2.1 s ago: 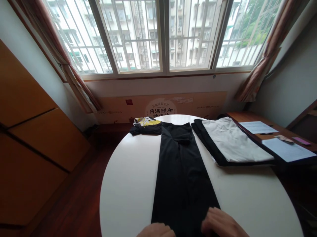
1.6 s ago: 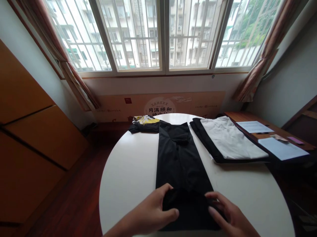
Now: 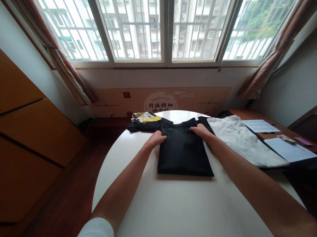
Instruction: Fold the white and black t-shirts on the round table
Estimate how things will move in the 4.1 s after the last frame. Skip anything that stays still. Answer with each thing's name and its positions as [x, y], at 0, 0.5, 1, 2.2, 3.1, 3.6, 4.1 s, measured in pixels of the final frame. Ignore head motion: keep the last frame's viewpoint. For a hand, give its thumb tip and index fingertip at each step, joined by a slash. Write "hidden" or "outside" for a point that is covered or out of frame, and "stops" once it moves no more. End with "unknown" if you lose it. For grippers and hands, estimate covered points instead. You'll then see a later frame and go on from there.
plain black t-shirt: [183, 148] [247, 137] [257, 146] [242, 145] stops
black t-shirt with yellow and white print: [146, 122] [146, 122] [146, 122] [154, 134] [191, 203] [188, 197] [175, 191]
left hand: [166, 138]/[165, 138] [206, 126]/[203, 122] [227, 146]/[218, 139] [166, 143]/[166, 147] [181, 160]/[177, 161] [178, 148]/[174, 145] [162, 133]/[156, 133]
right hand: [189, 129]/[190, 130] [240, 109]/[238, 105] unknown

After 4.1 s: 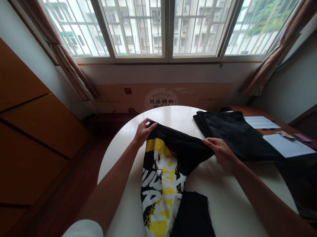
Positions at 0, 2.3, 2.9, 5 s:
black t-shirt with yellow and white print: [171, 178] [170, 168] [166, 168] [177, 140]
left hand: [159, 124]/[154, 125] [142, 129]/[138, 132] [129, 117]/[133, 124] [179, 150]/[188, 143]
right hand: [202, 139]/[203, 147] [220, 131]/[223, 130] [184, 158]/[181, 146] [195, 149]/[189, 149]

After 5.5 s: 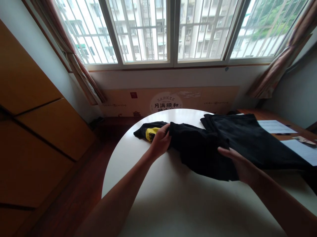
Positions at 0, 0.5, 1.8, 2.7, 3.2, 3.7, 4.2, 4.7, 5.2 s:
black t-shirt with yellow and white print: [187, 145] [178, 167] [175, 175] [174, 159] [189, 170] [189, 179] [166, 159] [165, 159] [178, 167]
right hand: [216, 146]/[207, 149] [241, 208]/[222, 195] [195, 169]/[193, 153] [215, 144]/[219, 133] [217, 148]/[213, 140] [219, 148]/[213, 137] [198, 170]/[193, 154] [196, 176]/[188, 166] unknown

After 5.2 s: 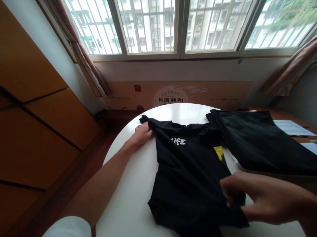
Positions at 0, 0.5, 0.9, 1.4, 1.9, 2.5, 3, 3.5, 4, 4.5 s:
black t-shirt with yellow and white print: [178, 164] [194, 174] [187, 170] [181, 161] [182, 160] [189, 154] [188, 145] [183, 145] [186, 172] [184, 183]

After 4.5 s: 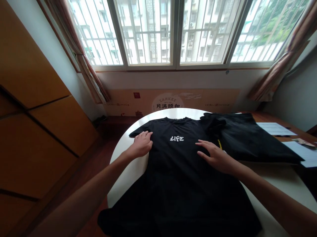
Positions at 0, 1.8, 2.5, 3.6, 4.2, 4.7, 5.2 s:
black t-shirt with yellow and white print: [182, 172] [182, 159] [182, 157] [175, 144] [177, 154] [186, 170] [186, 169]
left hand: [150, 141]/[152, 133] [167, 119]/[164, 115] [167, 118]/[164, 114] [183, 145]/[180, 151] [193, 197]/[196, 187] [143, 137]/[143, 138] [139, 129]/[138, 123]
right hand: [197, 152]/[195, 144] [224, 117]/[222, 117] [181, 120]/[183, 116] [199, 153]/[199, 141] [231, 155]/[231, 159] [226, 177]/[220, 174] [182, 137]/[182, 131]

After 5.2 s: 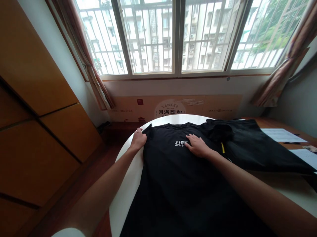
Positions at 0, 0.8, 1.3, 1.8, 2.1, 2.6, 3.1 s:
black t-shirt with yellow and white print: [191, 178] [188, 173] [188, 164] [183, 162] stops
left hand: [142, 136]/[142, 129] [171, 127]/[166, 126] [172, 124]/[167, 120] [176, 123]/[173, 118] [176, 122]/[173, 118] [172, 120]/[173, 119] [158, 131]/[157, 125]
right hand: [186, 144]/[186, 138] [219, 127]/[221, 126] [218, 119]/[218, 118] [186, 123]/[191, 119] [187, 127]/[193, 121] [185, 154]/[189, 143] [175, 198]/[164, 171]

